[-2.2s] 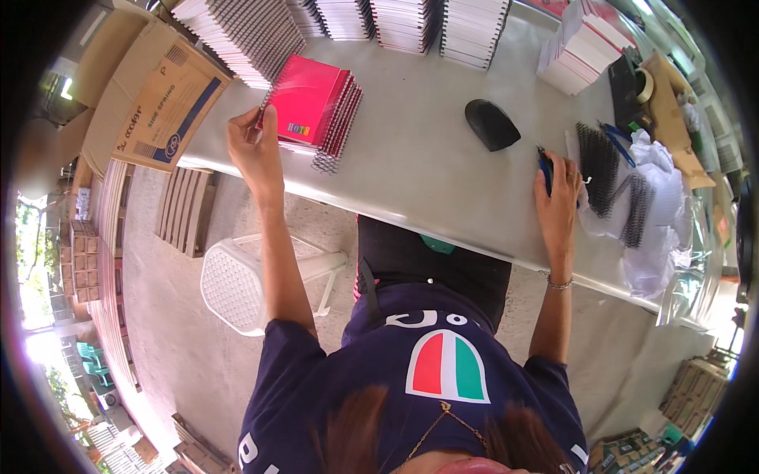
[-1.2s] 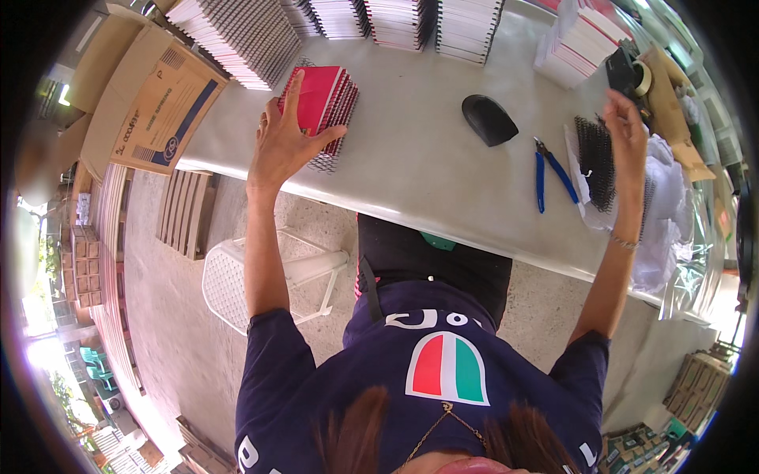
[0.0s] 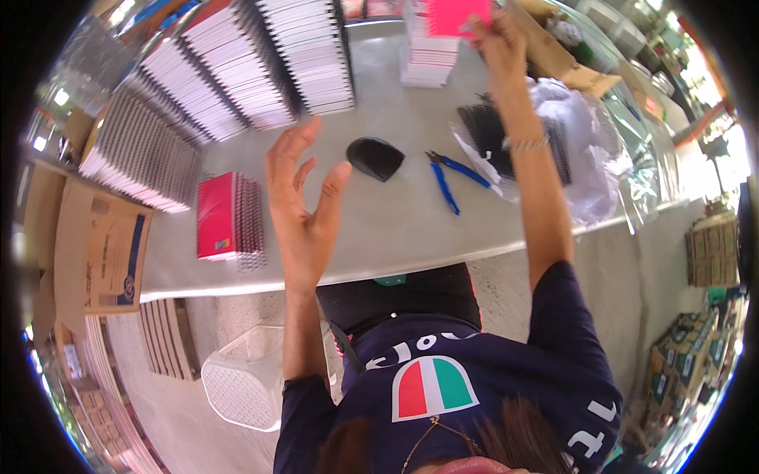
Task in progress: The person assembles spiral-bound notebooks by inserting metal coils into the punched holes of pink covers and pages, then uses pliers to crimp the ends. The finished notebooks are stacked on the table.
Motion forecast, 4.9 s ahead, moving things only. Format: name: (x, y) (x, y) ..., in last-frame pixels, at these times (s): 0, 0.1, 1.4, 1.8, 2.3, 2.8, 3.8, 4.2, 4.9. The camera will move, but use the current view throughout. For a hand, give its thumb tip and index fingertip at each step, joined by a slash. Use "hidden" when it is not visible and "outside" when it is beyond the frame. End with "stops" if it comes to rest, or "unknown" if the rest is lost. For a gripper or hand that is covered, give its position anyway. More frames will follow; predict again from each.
pink notebook: (458, 17) (385, 64) (352, 217) (351, 212) (351, 210) (349, 206) (349, 207) (353, 205) (360, 207)
black metal spiral coil: hidden hidden (548, 145) (431, 192) (423, 194) (420, 190) (418, 228) (431, 221) (433, 219)
black rounded coil-spinning tool: (375, 158) (375, 158) (375, 158) (375, 158) (375, 158) (375, 158) (376, 158) (406, 188) (404, 191)
left hand: (345, 163)/(306, 121) (356, 141)/(326, 106) (396, 213)/(362, 203) (395, 210)/(368, 198) (395, 209)/(369, 198) (388, 204)/(367, 190) (367, 215)/(321, 185) (372, 211)/(323, 181) (377, 214)/(331, 184)
right hand: (471, 25)/(475, 15) (422, 98)/(426, 94) (564, 145)/(546, 134) (422, 199)/(420, 188) (414, 203)/(409, 189) (408, 199)/(408, 189) (396, 179)/(378, 156) (415, 205)/(410, 186) (424, 214)/(421, 194)

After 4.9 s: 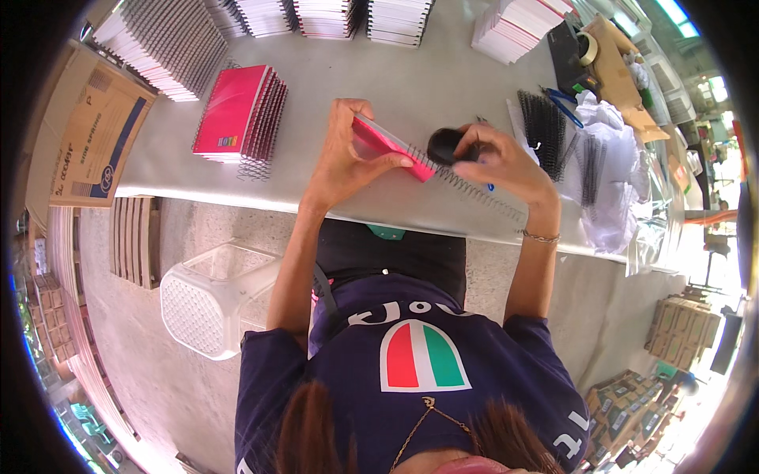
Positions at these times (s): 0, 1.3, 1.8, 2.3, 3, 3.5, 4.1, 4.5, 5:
pink notebook: (390, 148) (395, 143) (397, 151) (397, 149) (396, 149) (403, 151) (388, 143) (203, 76) (220, 113)
black metal spiral coil: (465, 186) (424, 128) (423, 153) (412, 141) (411, 139) (411, 134) (394, 122) (196, 45) hidden
black rounded coil-spinning tool: (452, 147) (420, 113) (428, 128) (407, 102) stops
blue-handled pliers: (491, 164) (491, 164) (491, 164) (491, 164) (454, 175) (374, 201) (397, 213) (483, 142) (482, 145)
left hand: (407, 162)/(369, 114) (379, 134)/(370, 98) (370, 130)/(372, 112) (373, 131)/(374, 97) (374, 147)/(375, 134) (358, 159)/(369, 139) (351, 155)/(355, 134) (145, 84)/(165, 68) (256, 48)/(270, 58)
right hand: (461, 178)/(460, 157) (432, 148)/(433, 130) (443, 145)/(437, 135) (410, 133)/(414, 113) (440, 189)/(463, 148) (373, 215)/(381, 169) (403, 205)/(387, 190) (479, 153)/(487, 130) (475, 153)/(483, 132)

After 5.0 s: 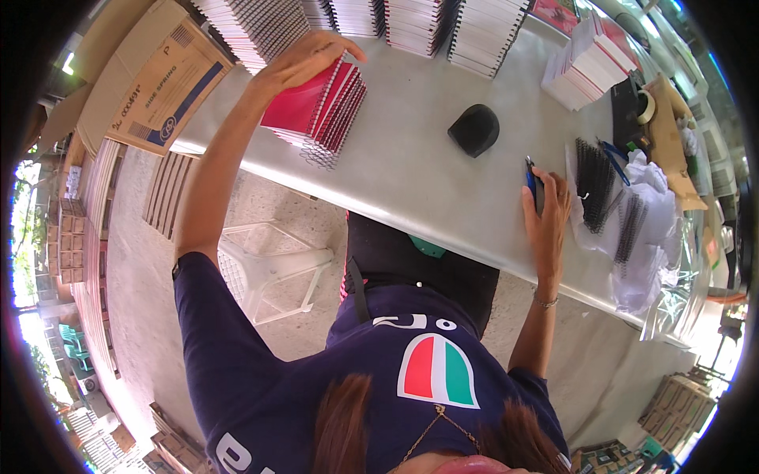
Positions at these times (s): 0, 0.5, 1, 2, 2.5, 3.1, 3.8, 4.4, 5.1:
pink notebook: (299, 97) (310, 106) (312, 105) (311, 95) stops
pink notebook: hidden hidden (618, 37) (523, 80) (441, 171) (437, 178) (438, 175) (437, 168) (431, 164)
black metal spiral coil: hidden hidden hidden hidden hidden (640, 219) (523, 202) (521, 194) (504, 212)
blue-handled pliers: (535, 184) (535, 179) (545, 196) stops
left hand: (343, 45)/(354, 58) (359, 63)/(365, 70) (349, 65)/(366, 63) (528, 82)/(523, 49) (431, 173)/(442, 164) (479, 196)/(460, 169) (476, 197)/(462, 167) (463, 180)/(460, 160) (451, 184)/(422, 139)
right hand: (527, 190)/(537, 172) (531, 189)/(541, 169) (658, 93)/(657, 83) (548, 147)/(554, 139) (594, 217)/(599, 231) (650, 225)/(651, 217) (496, 197)/(503, 183) (496, 186)/(500, 181) (471, 163)/(483, 142)

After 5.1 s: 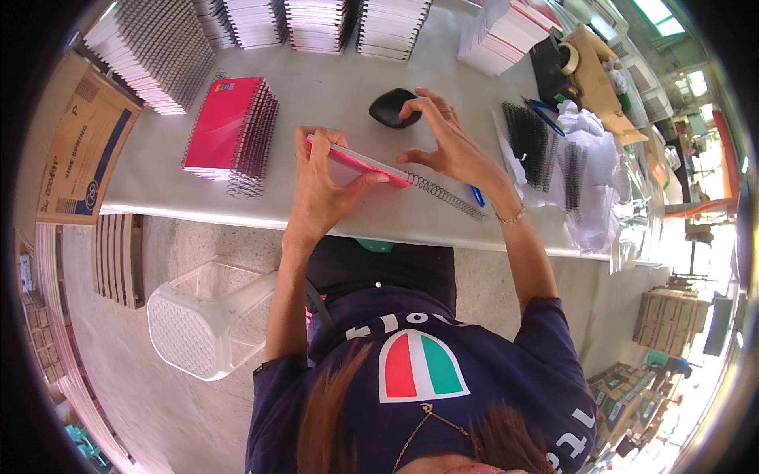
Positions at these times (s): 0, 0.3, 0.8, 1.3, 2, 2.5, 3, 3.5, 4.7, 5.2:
pink notebook: (359, 164) (357, 160) (355, 160) (354, 165) (355, 160) (361, 167) (371, 150) (374, 156) (375, 151) (241, 101)
black metal spiral coil: (446, 194) (437, 191) (419, 192) (409, 195) (389, 172) (378, 166) (378, 132) (385, 143) (376, 129) (205, 77)
black rounded coil-spinning tool: (395, 109) (396, 113) (422, 162) (417, 166) (392, 134) (389, 140) (389, 122) stops
blue-handled pliers: (478, 190) (478, 190) (478, 190) (478, 190) (478, 190) (478, 190) (477, 152) (436, 178) (361, 224) (475, 151)
left hand: (384, 179)/(344, 141) (381, 176)/(340, 136) (378, 175)/(339, 136) (373, 174)/(327, 117) (370, 180)/(331, 110) (371, 178)/(337, 112) (361, 148)/(333, 129) (346, 156)/(343, 134) (326, 169)/(335, 148) (202, 120)/(195, 110)
right hand: (400, 153)/(407, 128) (395, 140)/(403, 115) (424, 181)/(421, 165) (431, 184)/(415, 173) (389, 165)/(384, 141) (383, 155)/(379, 135) (446, 151)/(466, 124) (418, 193)/(441, 151) (358, 216)/(352, 188) (463, 161)/(470, 138)

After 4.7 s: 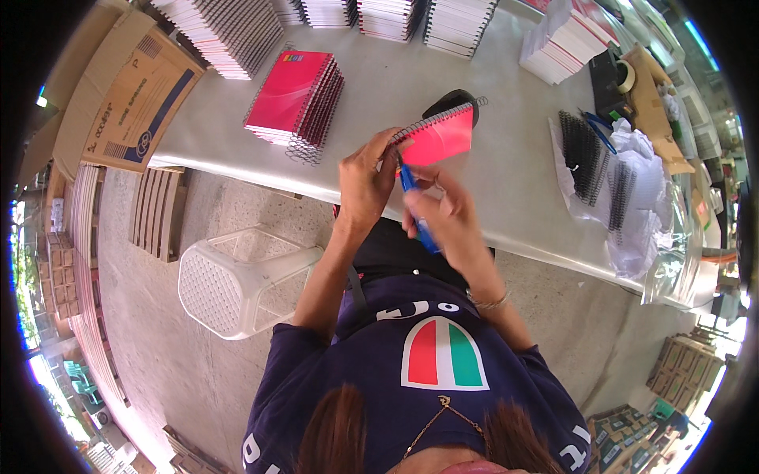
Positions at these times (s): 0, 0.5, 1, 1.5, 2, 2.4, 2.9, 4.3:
pink notebook: (435, 136) (315, 66) (287, 87) stops
pink notebook: hidden hidden (590, 15) (590, 15) (590, 15) (612, 21) (461, 112) (386, 147)
black metal spiral coil: (439, 116) (280, 42) (264, 69) (265, 73) hidden hidden hidden hidden
blue-handled pliers: (414, 201) (530, 153) (527, 149) (534, 161) stops
left hand: (386, 147)/(397, 128) (273, 80)/(266, 72) (248, 100)/(245, 98) (238, 99)/(252, 87) (219, 115)/(228, 97) (311, 73)/(303, 50) (453, 108)/(457, 86) (423, 156)/(416, 143)
right hand: (412, 194)/(409, 168) (518, 162)/(526, 141) (520, 163)/(532, 140) (559, 128)/(563, 115) (619, 30)/(623, 34) (617, 30)/(626, 36) (588, 165)/(604, 158) (445, 167)/(446, 161)

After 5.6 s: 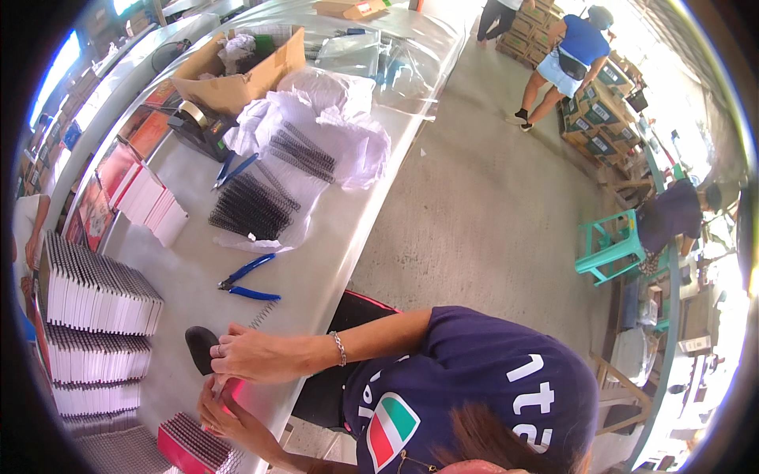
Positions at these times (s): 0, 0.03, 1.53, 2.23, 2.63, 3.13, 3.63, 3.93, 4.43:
pink notebook: (225, 393) (225, 393) (221, 405) (239, 386) (237, 384) (235, 384) (238, 387) (236, 388) (225, 369)
black metal spiral coil: (255, 325) (250, 324) (261, 356) (283, 360) (272, 353) (263, 359) (259, 369) (245, 374) (216, 354)
black rounded coil-spinning tool: (202, 348) (202, 348) (228, 365) (240, 341) (239, 356) (225, 371) (219, 370) (211, 367) (205, 344)
left hand: (223, 391)/(211, 381) (223, 391)/(209, 382) (230, 394)/(205, 402) (249, 383)/(202, 390) (251, 375)/(194, 384) (250, 378)/(195, 379) (251, 382)/(196, 379) (249, 381)/(193, 378) (218, 381)/(203, 383)
right hand: (231, 382)/(230, 372) (230, 382)/(230, 372) (236, 385)/(231, 371) (262, 369)/(247, 355) (243, 368)/(240, 358) (241, 379)/(242, 368) (242, 382)/(234, 367) (236, 386)/(230, 371) (212, 311)/(198, 275)

